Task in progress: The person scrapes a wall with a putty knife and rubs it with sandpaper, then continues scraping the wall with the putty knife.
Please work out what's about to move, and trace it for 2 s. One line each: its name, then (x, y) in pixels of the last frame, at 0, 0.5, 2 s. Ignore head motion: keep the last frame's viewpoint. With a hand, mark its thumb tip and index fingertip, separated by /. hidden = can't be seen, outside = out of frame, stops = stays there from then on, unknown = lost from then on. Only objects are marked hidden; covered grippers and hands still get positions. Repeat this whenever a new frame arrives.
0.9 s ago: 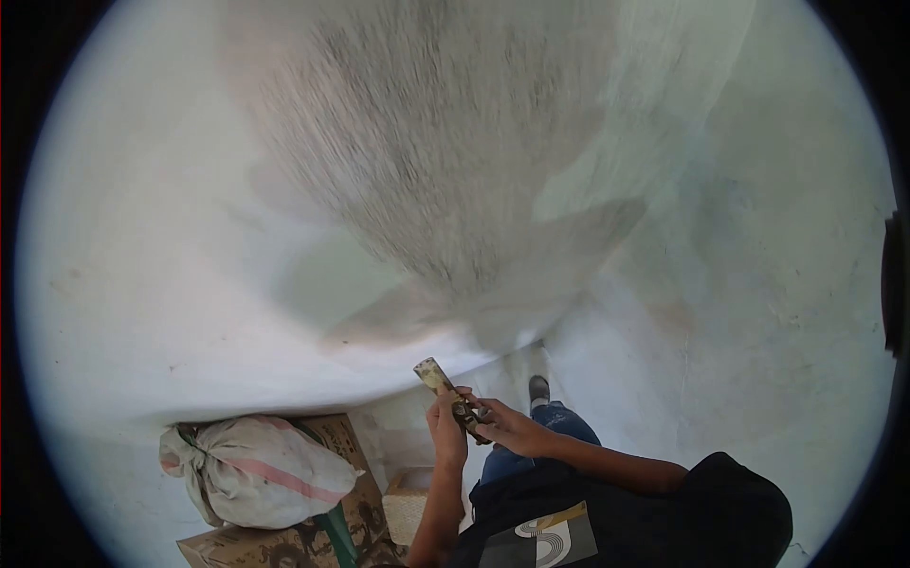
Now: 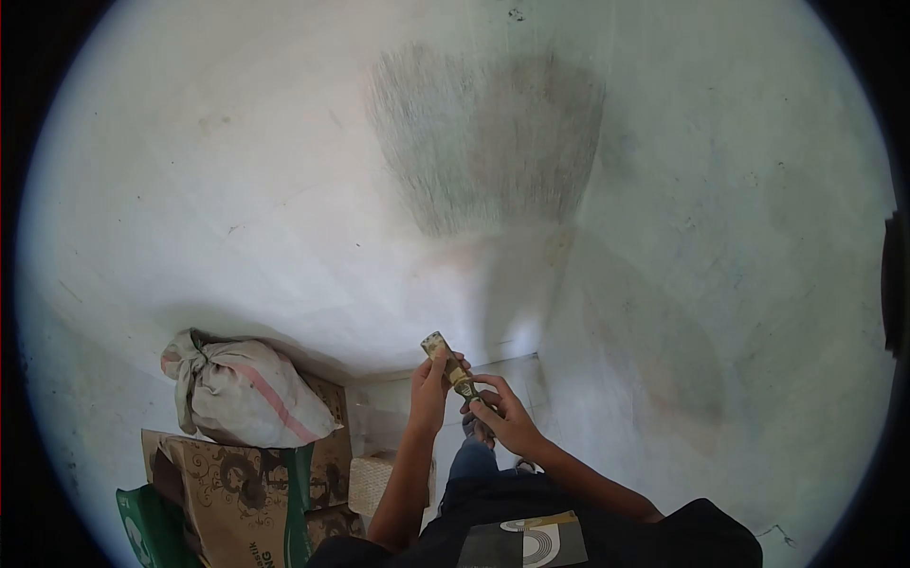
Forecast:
worn narrow putty knife with dark handle: (458, 375) (433, 304) (445, 276)
left hand: (437, 351)/(460, 360) (428, 274)/(446, 291) (434, 259)/(454, 269)
right hand: (476, 401)/(472, 384) (434, 296)/(426, 302) (445, 255)/(439, 270)

